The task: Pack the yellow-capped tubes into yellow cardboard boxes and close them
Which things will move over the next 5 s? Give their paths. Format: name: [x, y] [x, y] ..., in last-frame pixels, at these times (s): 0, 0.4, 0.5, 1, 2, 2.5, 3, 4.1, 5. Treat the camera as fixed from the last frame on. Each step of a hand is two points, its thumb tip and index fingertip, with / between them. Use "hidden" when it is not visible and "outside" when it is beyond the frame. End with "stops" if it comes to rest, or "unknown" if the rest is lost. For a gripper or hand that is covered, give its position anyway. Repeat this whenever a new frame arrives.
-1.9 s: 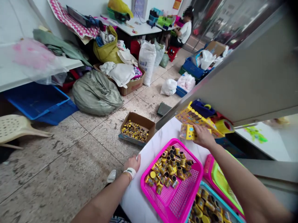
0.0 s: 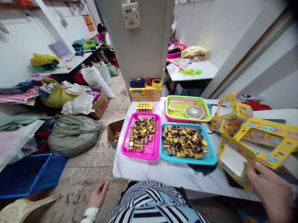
open yellow cardboard box with window: hidden [208, 139] [156, 145] [148, 163] [128, 167] [110, 166] [107, 155] [109, 146] [108, 148]
left hand: [110, 181]/[109, 183] [130, 159]/[132, 153] [133, 147]/[136, 142] [137, 167]/[132, 162] [120, 169]/[118, 165] [97, 163]/[110, 159] [93, 152]/[108, 149] [98, 154]/[105, 149] [95, 157]/[102, 151]

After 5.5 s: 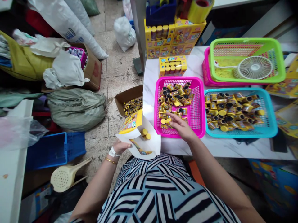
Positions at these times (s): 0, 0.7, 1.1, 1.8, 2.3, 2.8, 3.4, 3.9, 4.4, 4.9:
open yellow cardboard box with window: [140, 134] [138, 133] [138, 132] [137, 129] [139, 136] [142, 135] [136, 127] [138, 129] [138, 129] [145, 142]
yellow-capped tube: [147, 136] [146, 135] [146, 135] [145, 131] [148, 141] [149, 141] [144, 134] [146, 134] [147, 135] [156, 148]
yellow-capped tube: hidden hidden hidden [171, 122] [151, 120] hidden hidden hidden hidden hidden
yellow-capped tube: hidden hidden hidden hidden hidden hidden [167, 112] [159, 135] hidden hidden
right hand: [170, 123]/[167, 115] [163, 122]/[164, 123] [164, 121]/[168, 118] [172, 123]/[170, 119] [153, 124]/[151, 116] [148, 121]/[146, 121] [171, 115]/[169, 110] [161, 138]/[163, 135] [174, 128]/[173, 124] [179, 135]/[175, 125]

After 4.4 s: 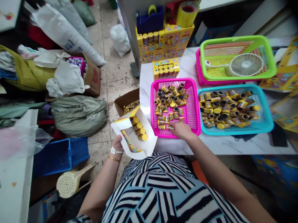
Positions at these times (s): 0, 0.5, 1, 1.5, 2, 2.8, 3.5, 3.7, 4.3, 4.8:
open yellow cardboard box with window: [135, 132] [141, 144] [144, 155] [136, 162] [141, 156] [138, 160] [147, 156] [146, 156] [142, 156] [140, 159]
yellow-capped tube: [144, 137] [152, 149] hidden hidden hidden hidden hidden hidden hidden hidden
yellow-capped tube: hidden hidden hidden [177, 119] [148, 151] hidden hidden hidden hidden hidden
left hand: [120, 135]/[127, 128] [125, 152]/[133, 139] [131, 165]/[138, 144] [119, 179]/[124, 158] [126, 169]/[131, 153] [121, 173]/[126, 154] [132, 164]/[137, 147] [130, 166]/[136, 150] [127, 165]/[133, 148] [124, 169]/[131, 150]
right hand: [171, 128]/[171, 125] [173, 136]/[169, 126] [160, 168]/[157, 164] [177, 124]/[176, 119] [155, 158]/[154, 154] [177, 120]/[179, 117] [149, 159]/[147, 151] [158, 139]/[155, 133] [159, 130]/[156, 123] [160, 127]/[160, 126]

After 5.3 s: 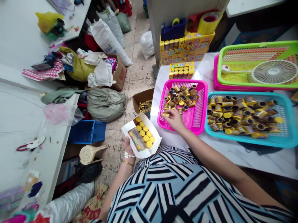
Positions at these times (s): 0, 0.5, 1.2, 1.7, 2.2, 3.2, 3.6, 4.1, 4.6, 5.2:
open yellow cardboard box with window: [142, 135] [142, 134] [140, 136] [139, 132] [139, 138] [141, 127] [141, 129] [138, 126] [142, 128] [142, 128]
yellow-capped tube: [165, 115] [144, 116] hidden hidden hidden hidden hidden hidden hidden hidden
yellow-capped tube: hidden hidden [160, 120] [150, 127] [168, 162] [147, 137] hidden hidden hidden hidden
yellow-capped tube: hidden hidden hidden hidden hidden [164, 116] [167, 116] [169, 113] [148, 127] hidden
left hand: [128, 137]/[136, 130] [128, 136]/[136, 128] [124, 139]/[136, 131] [123, 133]/[135, 126] [124, 140]/[135, 131] [126, 128]/[138, 123] [124, 130]/[138, 124] [118, 128]/[133, 120] [127, 127]/[141, 122] [127, 130]/[139, 123]
right hand: [163, 117]/[163, 115] [149, 119]/[146, 114] [163, 124]/[159, 117] [155, 133]/[150, 123] [156, 156]/[157, 146] [147, 140]/[142, 136] [166, 119]/[166, 117] [165, 116]/[167, 111] [150, 127]/[146, 123] [164, 117]/[164, 111]

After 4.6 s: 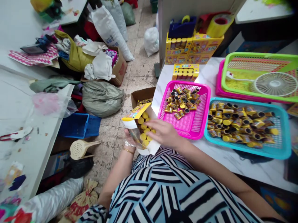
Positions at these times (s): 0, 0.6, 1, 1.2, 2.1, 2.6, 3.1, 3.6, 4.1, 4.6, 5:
open yellow cardboard box with window: [142, 128] [142, 128] [144, 130] [144, 131] [145, 131] [145, 131] [153, 136] [151, 136] [150, 137] [152, 141] [156, 137]
yellow-capped tube: hidden [168, 114] [147, 127] [141, 132] hidden hidden hidden hidden hidden hidden hidden
yellow-capped tube: hidden hidden hidden hidden hidden [173, 108] [158, 119] [159, 131] hidden hidden hidden
left hand: [126, 126]/[140, 121] [126, 129]/[139, 123] [130, 126]/[141, 123] [131, 127]/[140, 127] [129, 130]/[144, 123] [129, 128]/[143, 125] [139, 131]/[148, 127] [138, 131]/[147, 127] [136, 131]/[147, 128] [137, 132]/[150, 131] [144, 131]/[152, 133]
right hand: [151, 129]/[147, 124] [165, 119]/[166, 112] [149, 130]/[144, 122] [142, 136]/[141, 132] [172, 111]/[172, 109] [172, 112]/[170, 103] [154, 123]/[156, 118] [157, 133]/[157, 129] [160, 143]/[154, 142] [155, 147]/[154, 145] [156, 141]/[156, 141]

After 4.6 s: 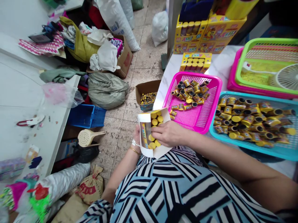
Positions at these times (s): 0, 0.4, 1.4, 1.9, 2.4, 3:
open yellow cardboard box with window: [154, 133] [158, 130] [151, 128] [147, 127] [148, 128] [150, 127]
left hand: [139, 123]/[152, 123] [146, 123]/[155, 126] unknown
right hand: [156, 139]/[155, 137] [158, 133]/[158, 133] [153, 127]/[149, 118] [173, 110]/[172, 109] [169, 117]/[170, 114] [168, 113]/[172, 108]

